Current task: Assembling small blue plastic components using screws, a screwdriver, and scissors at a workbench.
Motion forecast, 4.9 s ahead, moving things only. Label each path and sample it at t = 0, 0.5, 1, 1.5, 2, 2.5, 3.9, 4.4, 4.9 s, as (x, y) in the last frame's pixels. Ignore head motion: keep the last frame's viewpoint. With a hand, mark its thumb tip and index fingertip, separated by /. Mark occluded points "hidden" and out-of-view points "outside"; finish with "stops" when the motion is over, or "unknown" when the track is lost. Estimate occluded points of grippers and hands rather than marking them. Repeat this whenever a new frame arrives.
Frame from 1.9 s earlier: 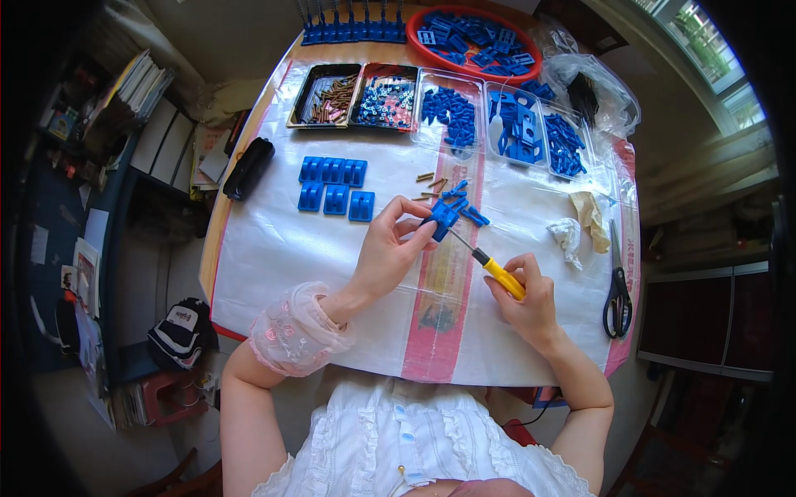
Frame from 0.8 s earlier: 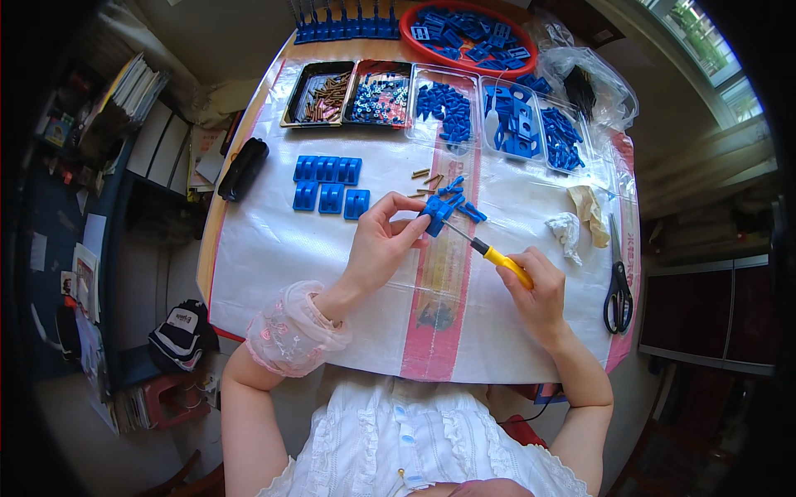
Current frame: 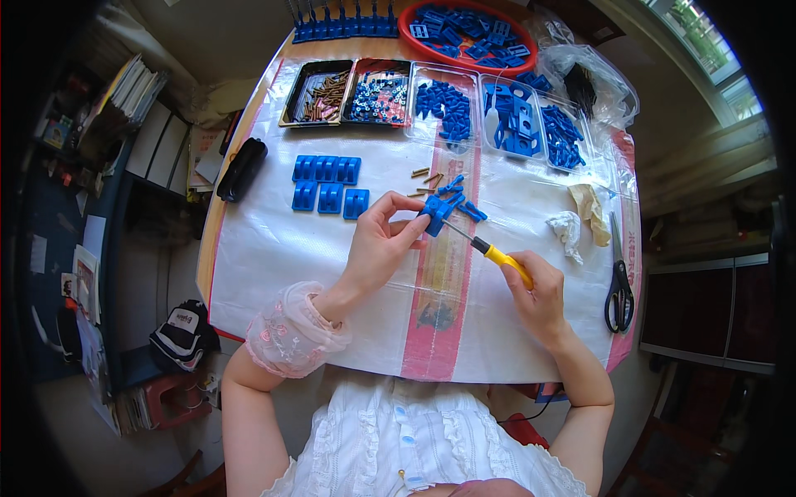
blue plastic bracket with lever: (437, 215) (436, 214) (434, 214) (435, 220) (437, 232) stops
left hand: (427, 219)/(423, 207) (427, 219)/(424, 207) (426, 219)/(423, 206) (429, 224)/(436, 197) (433, 235)/(442, 218) (434, 240)/(442, 220) (438, 243)/(445, 223) (436, 238)/(442, 224) (433, 235)/(442, 225)
right hand: (503, 268)/(510, 259) (494, 270)/(509, 251) (499, 267)/(503, 251) (498, 270)/(510, 251) (513, 258)/(523, 243) (509, 263)/(520, 245) (509, 264)/(517, 250) (504, 263)/(513, 251) (503, 265)/(510, 253)

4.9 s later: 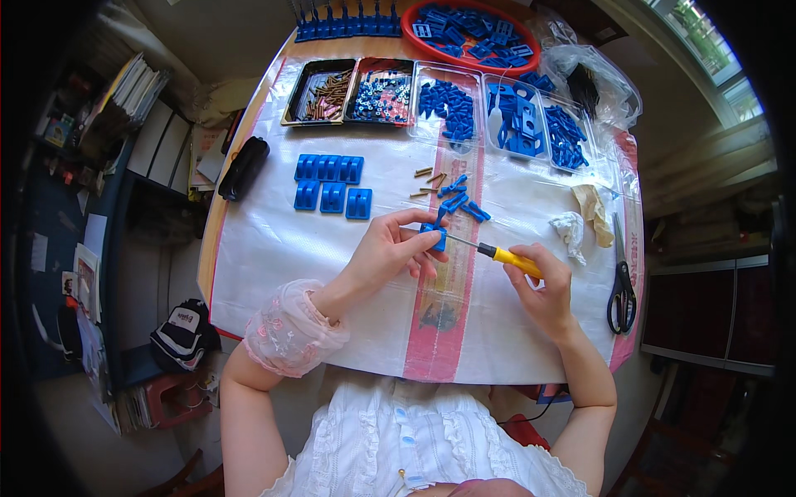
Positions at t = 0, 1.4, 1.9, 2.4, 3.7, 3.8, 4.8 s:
yellow-handled screwdriver: (496, 252) (496, 257) (496, 264) (495, 267) (525, 244) (531, 240) (531, 301)
right hand: (506, 265)/(514, 253) (503, 271)/(514, 257) (499, 281)/(511, 271) (499, 279)/(510, 271) (525, 256)/(525, 253) (531, 251)/(528, 249) (474, 311)/(516, 302)

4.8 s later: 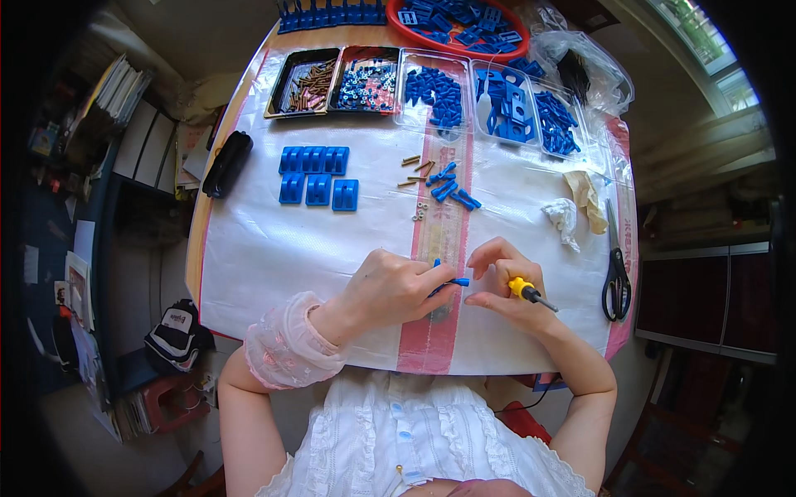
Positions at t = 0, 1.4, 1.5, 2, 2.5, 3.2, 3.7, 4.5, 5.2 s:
blue plastic bracket with lever: hidden (431, 257) (432, 258) (440, 274) (428, 262) (422, 258) (407, 247) (398, 247) (399, 250)
yellow-handled screwdriver: (526, 291) (539, 229) (537, 232) (529, 240) stops
black-handled scissors: (616, 258) (616, 258) (616, 258) (616, 258) (616, 260) (632, 281) (523, 235) (501, 248) (499, 249)
right hand: (467, 302)/(510, 292) (536, 239)/(552, 247) (533, 242)/(550, 252) (552, 243)/(576, 248) (618, 294)/(625, 293) (631, 305)/(638, 299) (531, 260)/(562, 231) (526, 268)/(539, 240) (524, 270)/(536, 242)

